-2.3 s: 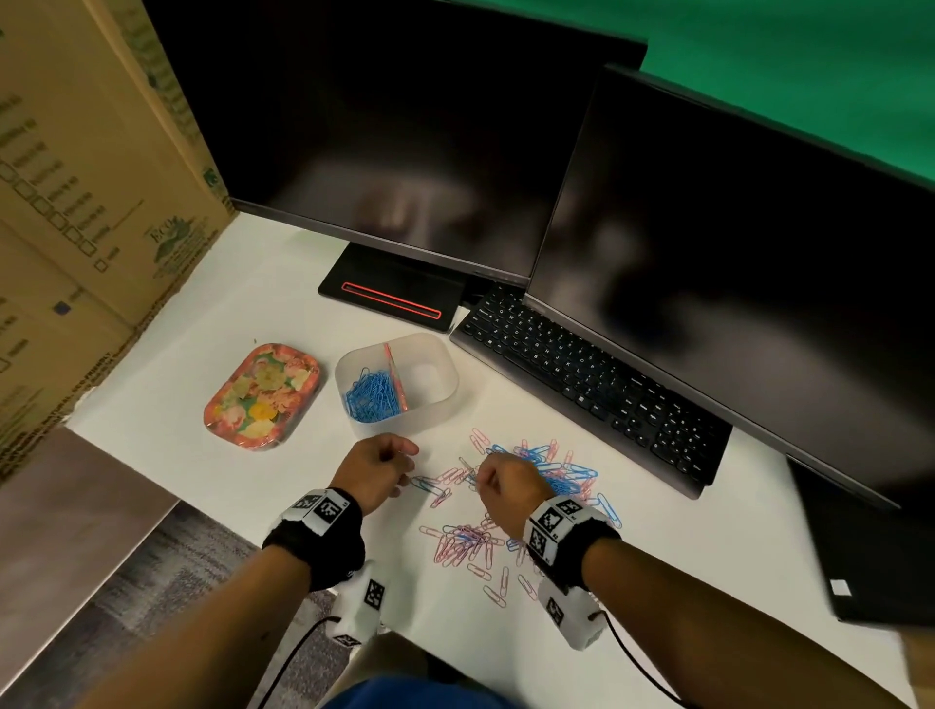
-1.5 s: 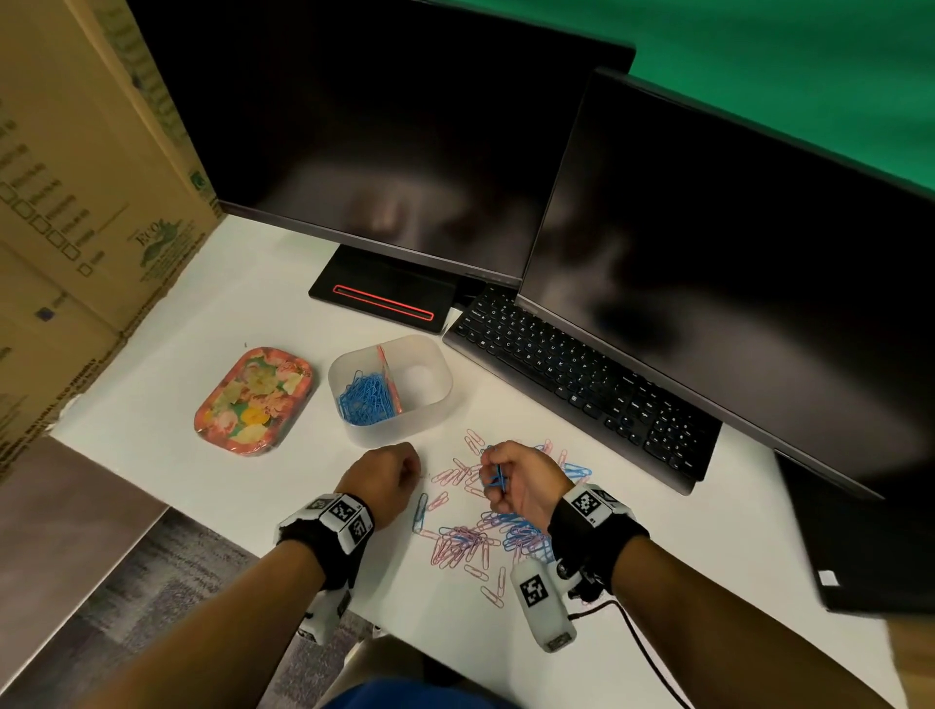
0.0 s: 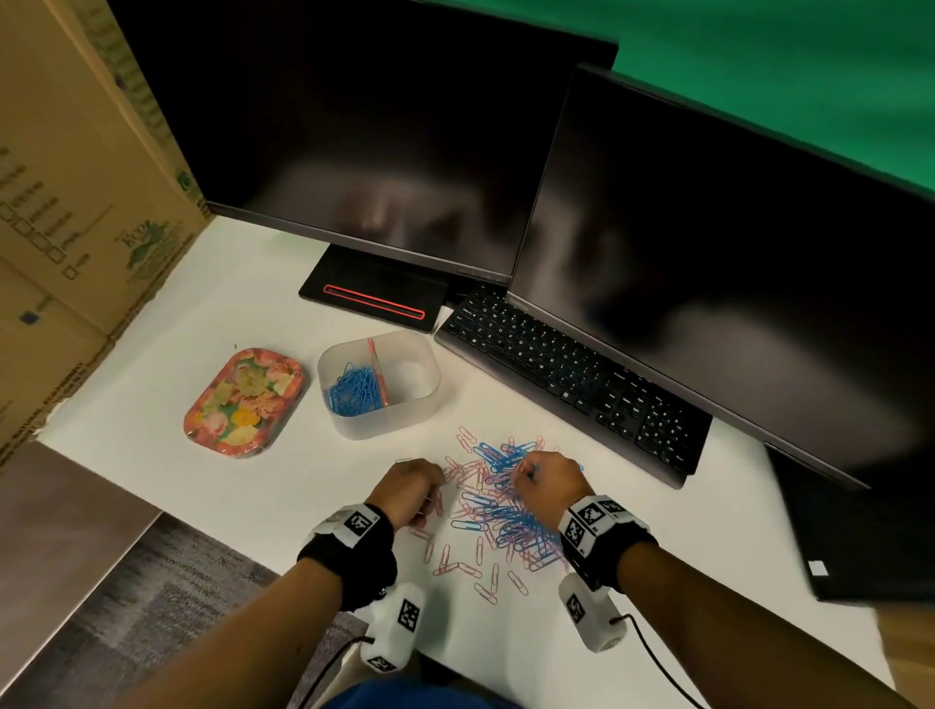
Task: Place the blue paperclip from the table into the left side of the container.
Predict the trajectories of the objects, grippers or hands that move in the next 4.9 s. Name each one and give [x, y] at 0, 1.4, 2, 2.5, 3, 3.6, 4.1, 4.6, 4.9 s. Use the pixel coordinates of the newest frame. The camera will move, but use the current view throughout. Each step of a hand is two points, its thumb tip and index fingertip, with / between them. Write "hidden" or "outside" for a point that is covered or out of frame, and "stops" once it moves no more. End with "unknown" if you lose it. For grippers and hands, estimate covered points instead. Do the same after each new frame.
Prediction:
left hand: [440, 479]/[440, 490] [366, 385]/[381, 382] [333, 341]/[340, 344] [374, 401]/[371, 383] [381, 394]/[372, 384] [370, 397]/[363, 388] [339, 364]/[347, 370] [393, 357]/[399, 358] [409, 389]/[415, 384]
right hand: [518, 471]/[522, 484] [400, 392]/[402, 400] [393, 353]/[385, 352] [471, 416]/[462, 422] [482, 435]/[477, 432] [468, 439]/[468, 433] [459, 428]/[459, 423] [502, 451]/[494, 449] [527, 477]/[522, 474]

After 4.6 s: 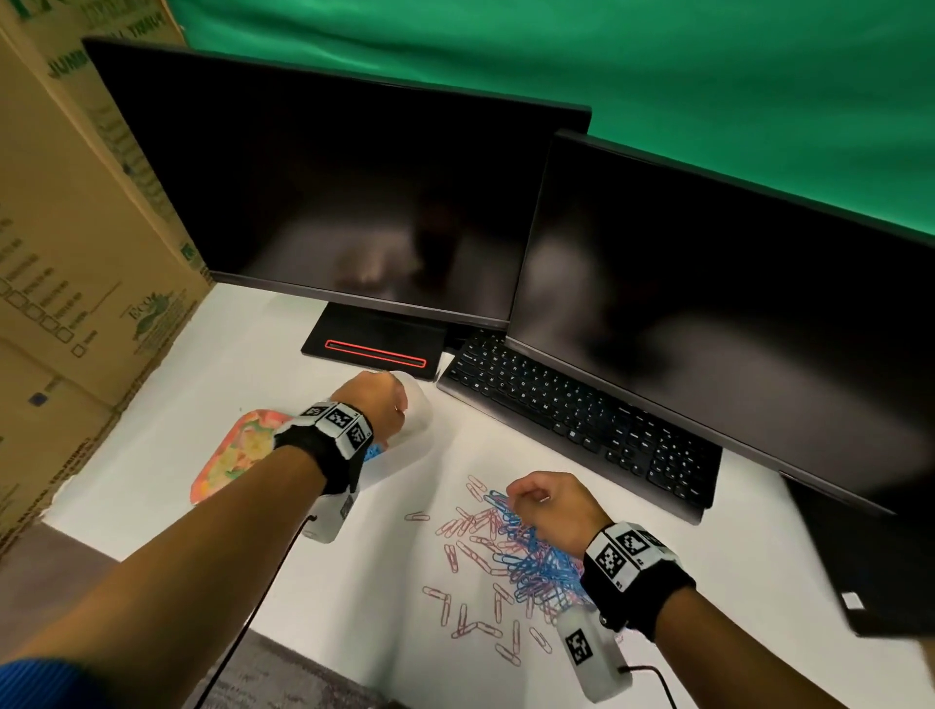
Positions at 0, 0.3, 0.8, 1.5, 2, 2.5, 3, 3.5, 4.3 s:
bunch of blue paperclips: hidden hidden hidden hidden hidden [501, 480] [506, 483] [491, 496] [444, 456]
bunch of blue paperclips: hidden hidden hidden hidden hidden [598, 517] [576, 531] [565, 525] [512, 432]
left hand: [398, 411]/[404, 410] [416, 442]/[421, 436] [446, 456]/[450, 454] [485, 517]/[497, 500] [475, 514]/[489, 495] [493, 495]/[508, 494] [491, 479]/[508, 481] [489, 477]/[498, 485] [448, 407]/[462, 430]
right hand: [514, 501]/[505, 499] [542, 526]/[536, 523] [588, 546]/[573, 544] [592, 509]/[572, 489] [599, 516]/[582, 497] [593, 500]/[583, 483] [565, 538]/[571, 526] [560, 526]/[560, 515] [495, 430]/[497, 441]

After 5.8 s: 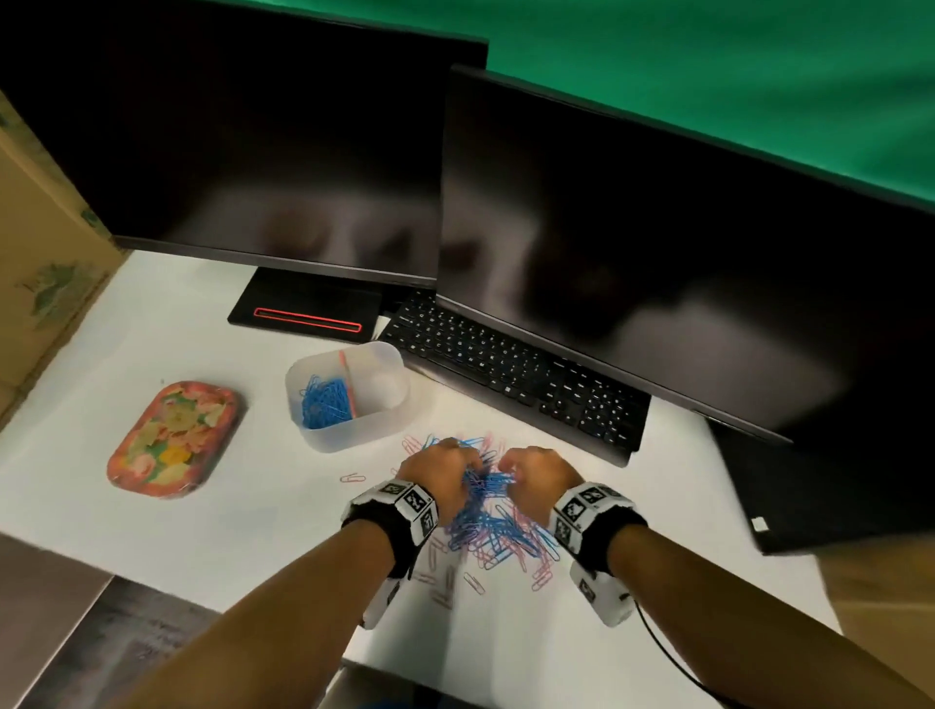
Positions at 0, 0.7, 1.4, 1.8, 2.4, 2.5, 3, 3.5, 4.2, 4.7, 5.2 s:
pink paperclip: hidden hidden [451, 443] [462, 444] [425, 414] [425, 414] hidden hidden hidden hidden hidden
bunch of blue paperclips: hidden hidden hidden hidden hidden hidden [336, 375] [294, 370] hidden hidden hidden
left hand: [462, 484]/[480, 468] [436, 459]/[436, 459] [448, 453]/[447, 452] [443, 444]/[442, 431] [464, 475]/[456, 466] [457, 465]/[449, 471] [347, 392]/[343, 394] [296, 393]/[304, 390] [420, 443]/[427, 439] [450, 506]/[443, 503] [442, 499]/[451, 478]
right hand: [516, 488]/[498, 473] [509, 466]/[509, 464] [520, 470]/[519, 466] [509, 460]/[498, 442] [492, 465]/[489, 469] [488, 459]/[487, 463] [359, 313]/[345, 330] [309, 307]/[290, 322] [502, 456]/[492, 458] [478, 497]/[462, 496] [488, 497]/[479, 500]

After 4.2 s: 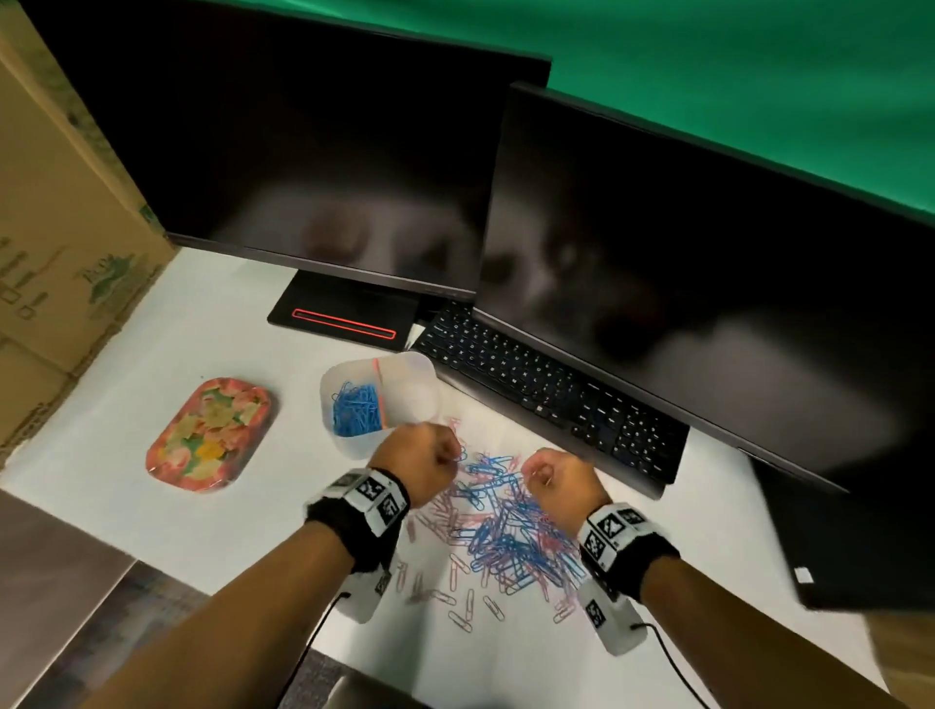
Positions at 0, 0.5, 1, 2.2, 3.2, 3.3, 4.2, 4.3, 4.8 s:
bunch of blue paperclips: hidden hidden hidden [579, 531] [570, 475] [571, 473] [547, 469] [544, 468] [531, 466]
left hand: [451, 460]/[458, 457] [476, 526]/[469, 521] [469, 519]/[480, 498] [446, 478]/[456, 473] [466, 466]/[473, 463] [469, 461]/[475, 459] [456, 476]/[467, 475] [451, 473]/[464, 464] [458, 485]/[460, 482]
right hand: [532, 480]/[523, 482] [505, 520]/[489, 516] [515, 520]/[506, 522] [561, 513]/[567, 520] [540, 485]/[547, 486] [544, 488]/[544, 481] [502, 462]/[498, 448] [506, 463]/[501, 457] [508, 480]/[513, 486]

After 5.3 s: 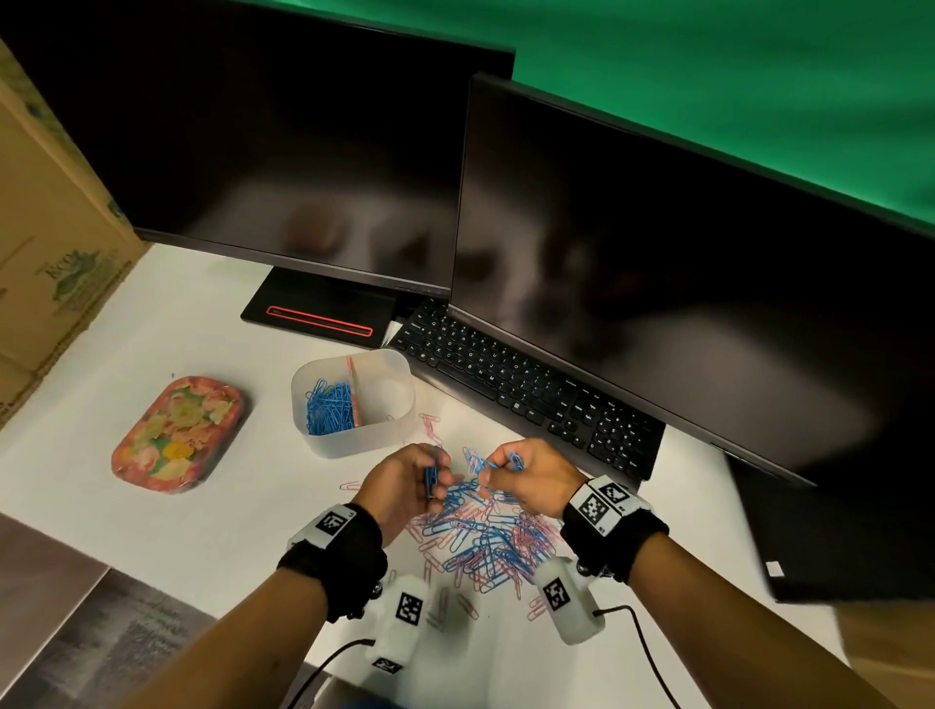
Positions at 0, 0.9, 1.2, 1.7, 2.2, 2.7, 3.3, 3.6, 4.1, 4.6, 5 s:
bunch of blue paperclips: [505, 462] [448, 427] [336, 383] hidden hidden hidden hidden hidden hidden hidden hidden
bunch of blue paperclips: [431, 477] [336, 417] [305, 397] hidden hidden hidden hidden hidden hidden hidden hidden
bunch of blue paperclips: hidden hidden hidden hidden hidden hidden hidden hidden hidden [476, 486] [451, 468]
left hand: [433, 465]/[448, 466] [406, 438]/[410, 465] [300, 357]/[325, 385] [338, 424]/[346, 426] [403, 472]/[416, 459] [384, 497]/[396, 490] [405, 461]/[421, 460] [428, 527]/[436, 527] [415, 527]/[425, 524] [420, 529]/[424, 532] [406, 510]/[414, 497]
right hand: [482, 474]/[489, 478] [437, 439]/[440, 449] [347, 395]/[347, 404] [421, 401]/[410, 406] [443, 457]/[427, 443] [452, 459]/[445, 446] [464, 461]/[457, 461] [458, 492]/[450, 481] [472, 490]/[469, 493] [478, 502]/[482, 501] [456, 483]/[459, 480]

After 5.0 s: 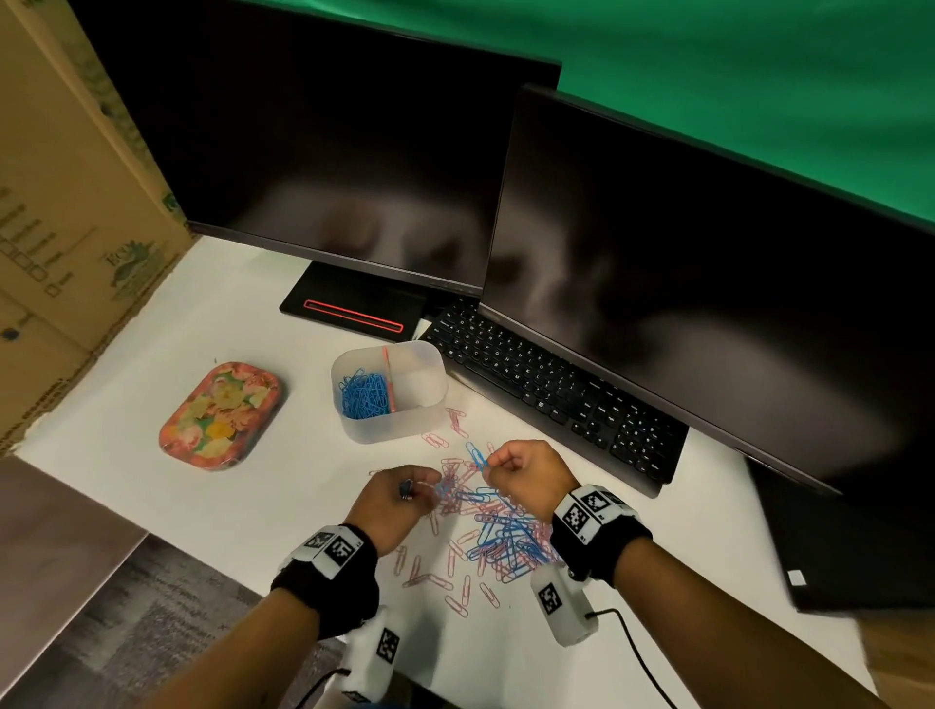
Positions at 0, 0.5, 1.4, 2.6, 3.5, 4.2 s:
bunch of blue paperclips: [478, 459] [432, 424] hidden hidden hidden hidden
bunch of blue paperclips: [408, 490] [366, 469] hidden hidden hidden hidden
left hand: [433, 496]/[442, 485] [414, 483]/[402, 483] [350, 363]/[356, 364] [446, 481]/[457, 471] [534, 554]/[527, 538] [523, 516]/[524, 501]
right hand: [482, 473]/[485, 471] [436, 440]/[441, 439] [469, 403]/[460, 408] [496, 472]/[490, 473] [536, 547]/[533, 534] [562, 516]/[559, 507]

